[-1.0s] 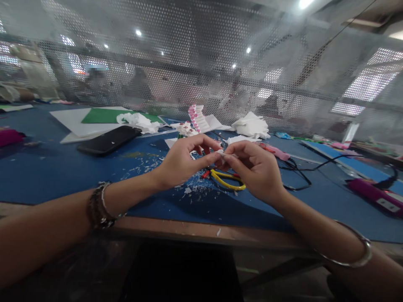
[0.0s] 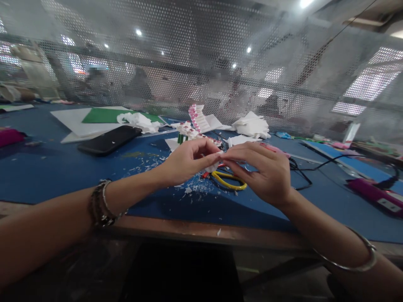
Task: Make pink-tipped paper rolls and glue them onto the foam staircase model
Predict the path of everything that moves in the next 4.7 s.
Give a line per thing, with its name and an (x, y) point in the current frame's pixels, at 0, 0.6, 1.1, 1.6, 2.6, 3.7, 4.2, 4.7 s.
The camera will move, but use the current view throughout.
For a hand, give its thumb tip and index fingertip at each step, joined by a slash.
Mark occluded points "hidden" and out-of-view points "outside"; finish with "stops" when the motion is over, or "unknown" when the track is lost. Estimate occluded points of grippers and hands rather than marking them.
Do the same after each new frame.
small folded white paper piece: (219, 161) (223, 159) (223, 158) (225, 158) (221, 160) (220, 156) (219, 165) (222, 175)
left hand: (222, 157)/(219, 160) (223, 158)/(220, 159) (222, 158)/(222, 159) (224, 159)/(229, 161) (218, 159)/(227, 126) (220, 161)/(224, 158) (220, 167)/(217, 175) (230, 179)/(212, 186)
right hand: (225, 162)/(219, 162) (229, 158)/(228, 164) (226, 158)/(227, 162) (226, 160)/(234, 163) (226, 163)/(223, 162) (223, 163)/(217, 154) (215, 171)/(212, 164) (216, 179)/(219, 178)

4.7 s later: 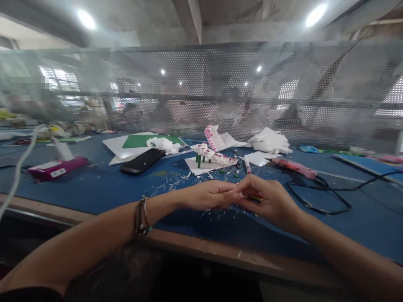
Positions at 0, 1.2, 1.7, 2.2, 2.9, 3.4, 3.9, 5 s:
small folded white paper piece: (239, 195) (168, 147) (168, 136) hidden hidden hidden hidden hidden
white square paper sheet: hidden hidden hidden hidden (267, 144) (256, 130) (250, 103) (217, 160)
left hand: (247, 199)/(230, 206) (168, 152)/(170, 144) (169, 136)/(167, 137) (153, 158)/(155, 146) unknown

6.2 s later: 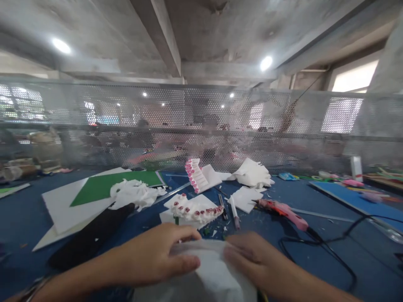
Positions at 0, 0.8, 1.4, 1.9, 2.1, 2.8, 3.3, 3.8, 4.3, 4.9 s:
white square paper sheet: (205, 273) (201, 293) (193, 286) (194, 281) (195, 281) (197, 285) (196, 281) (200, 276) (207, 248) (216, 269)
scissors with red and yellow handles: (225, 267) (225, 267) (225, 267) (225, 267) (225, 267) (247, 281) (278, 261) (277, 267) stops
left hand: (199, 260)/(201, 253) outside outside outside outside outside outside (188, 294)/outside (203, 281)/(211, 291) outside
right hand: (223, 252)/(232, 274) outside outside outside outside outside (305, 289)/(310, 295) outside (228, 265)/(217, 262) outside

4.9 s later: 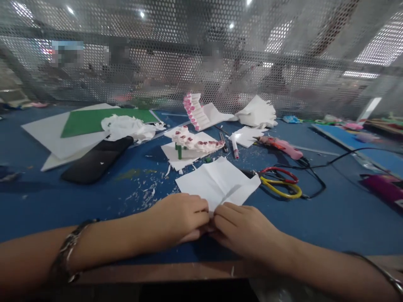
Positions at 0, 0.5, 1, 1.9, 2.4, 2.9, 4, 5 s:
white square paper sheet: (216, 184) (215, 183) (215, 182) (203, 183) (209, 194) stops
left hand: (203, 226)/(199, 229) (207, 216)/(200, 223) (201, 218)/(201, 222) (210, 219)/(204, 218) (217, 237)/(213, 236) (214, 229)/(207, 235) (191, 214)/(180, 220) unknown
right hand: (209, 230)/(215, 230) (213, 218)/(218, 226) (218, 218)/(216, 223) (222, 213)/(219, 210) (233, 243)/(244, 245) (234, 233)/(240, 243) (231, 224)/(235, 233) (235, 232)/(231, 237)

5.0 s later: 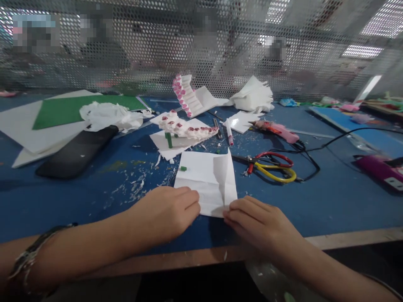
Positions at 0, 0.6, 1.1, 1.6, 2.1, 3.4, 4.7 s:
white square paper sheet: (206, 183) (205, 181) (206, 181) (204, 174) (205, 174) (205, 180) (206, 166)
right hand: (229, 217)/(226, 222) (224, 209)/(227, 216) (224, 209)/(229, 215) (226, 204)/(226, 210) (236, 209)/(230, 219) (228, 206)/(228, 214) (235, 189)/(230, 192)

